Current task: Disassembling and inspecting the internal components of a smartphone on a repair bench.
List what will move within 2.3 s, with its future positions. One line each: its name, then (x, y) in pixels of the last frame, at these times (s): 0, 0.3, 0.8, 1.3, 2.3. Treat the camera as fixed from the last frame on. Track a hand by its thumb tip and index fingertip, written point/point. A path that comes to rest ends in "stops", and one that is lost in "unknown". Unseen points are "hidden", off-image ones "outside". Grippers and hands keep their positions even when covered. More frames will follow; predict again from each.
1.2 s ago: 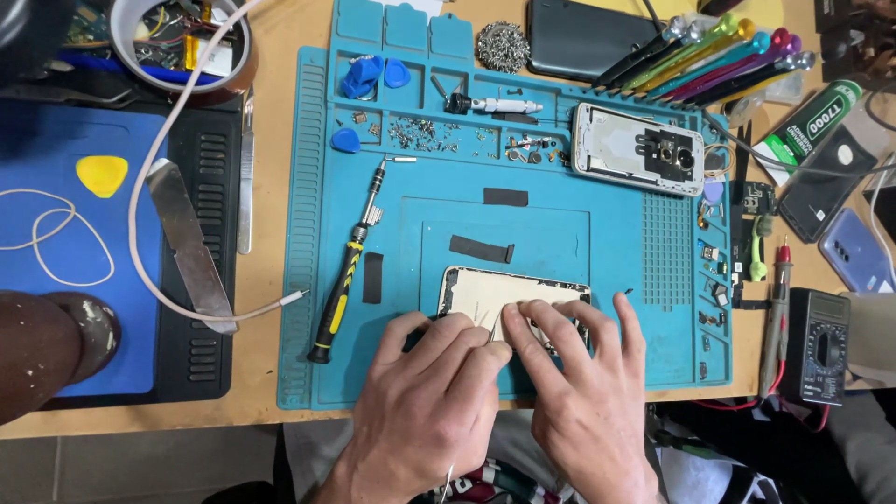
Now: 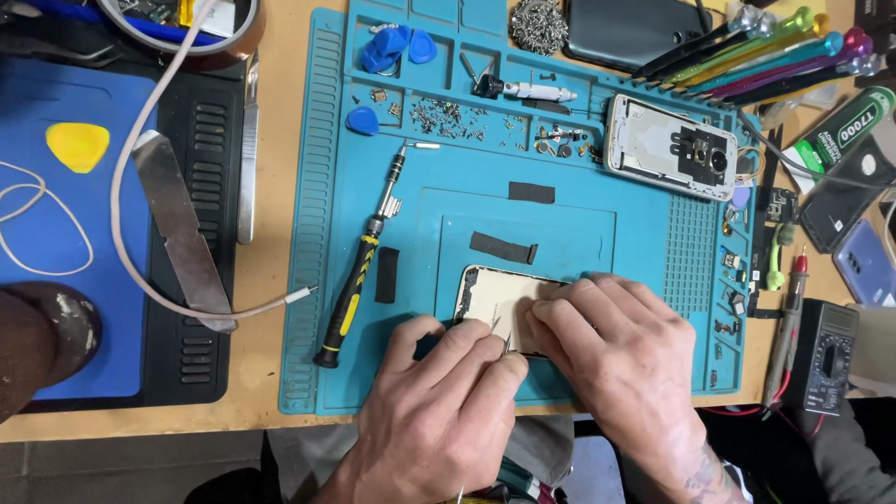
thin metal tweezers: (486, 409) (484, 423) (486, 422) (483, 432) (478, 432)
left hand: (502, 364)/(511, 368) (498, 380)/(509, 381) (502, 380)/(513, 385) (495, 377)/(507, 391) (486, 381)/(487, 413)
right hand: (531, 307)/(554, 325) (536, 302)/(555, 318) (540, 311)/(559, 327) (543, 308)/(563, 328) (558, 309)/(571, 331)

